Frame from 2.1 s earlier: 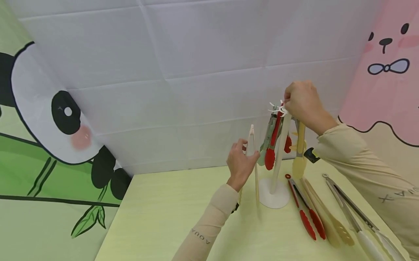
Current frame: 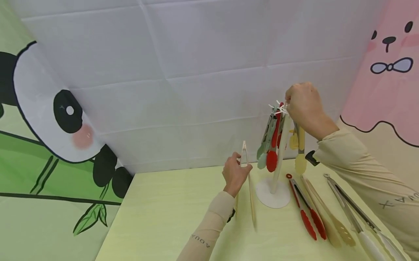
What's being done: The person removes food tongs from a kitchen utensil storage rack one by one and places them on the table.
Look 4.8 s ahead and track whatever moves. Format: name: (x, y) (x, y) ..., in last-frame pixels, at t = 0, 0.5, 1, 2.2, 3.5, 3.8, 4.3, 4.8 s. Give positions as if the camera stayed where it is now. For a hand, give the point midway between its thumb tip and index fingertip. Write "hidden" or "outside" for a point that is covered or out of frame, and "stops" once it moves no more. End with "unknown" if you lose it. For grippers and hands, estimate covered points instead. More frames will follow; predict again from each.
thin bamboo tongs: hidden (245, 186) (246, 188) (246, 194) (244, 200) stops

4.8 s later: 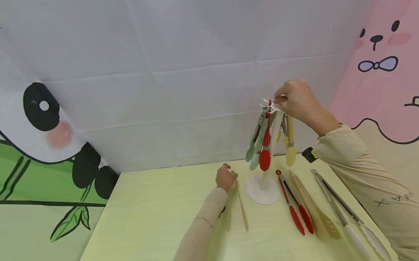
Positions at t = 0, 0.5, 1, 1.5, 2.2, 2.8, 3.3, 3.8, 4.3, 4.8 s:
left hand: (227, 171) (230, 161) (231, 154) (235, 145) (239, 137) (249, 133) stops

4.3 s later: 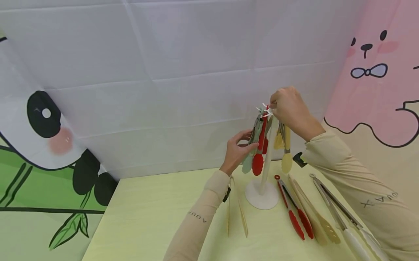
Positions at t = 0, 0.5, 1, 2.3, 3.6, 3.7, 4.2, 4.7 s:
mint green tongs: (253, 141) (253, 141) (251, 142) (235, 153) (224, 166) (224, 167) (221, 174) (221, 181)
left hand: (250, 137) (249, 137) (246, 137) (233, 144) (221, 155) (220, 156) (218, 163) (217, 169)

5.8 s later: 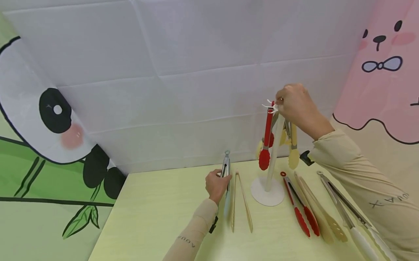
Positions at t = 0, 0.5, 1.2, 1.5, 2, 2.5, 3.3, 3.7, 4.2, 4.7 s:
mint green tongs: (227, 186) (225, 189) (226, 191) (226, 191) (226, 194) (225, 194) (224, 191) (224, 192) (225, 195) (225, 197)
left hand: (221, 173) (219, 176) (219, 180) (219, 180) (219, 184) (218, 185) (216, 181) (215, 182) (216, 183) (216, 177)

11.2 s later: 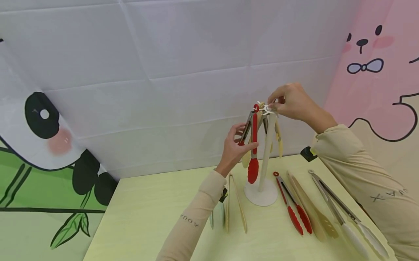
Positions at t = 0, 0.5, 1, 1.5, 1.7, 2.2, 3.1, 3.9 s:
red silicone tongs: (252, 144) (249, 145) (245, 146) (239, 150) (237, 152) (231, 156) (220, 160) (210, 164)
left hand: (246, 133) (243, 134) (240, 136) (234, 139) (231, 141) (226, 144) (214, 148) (203, 152)

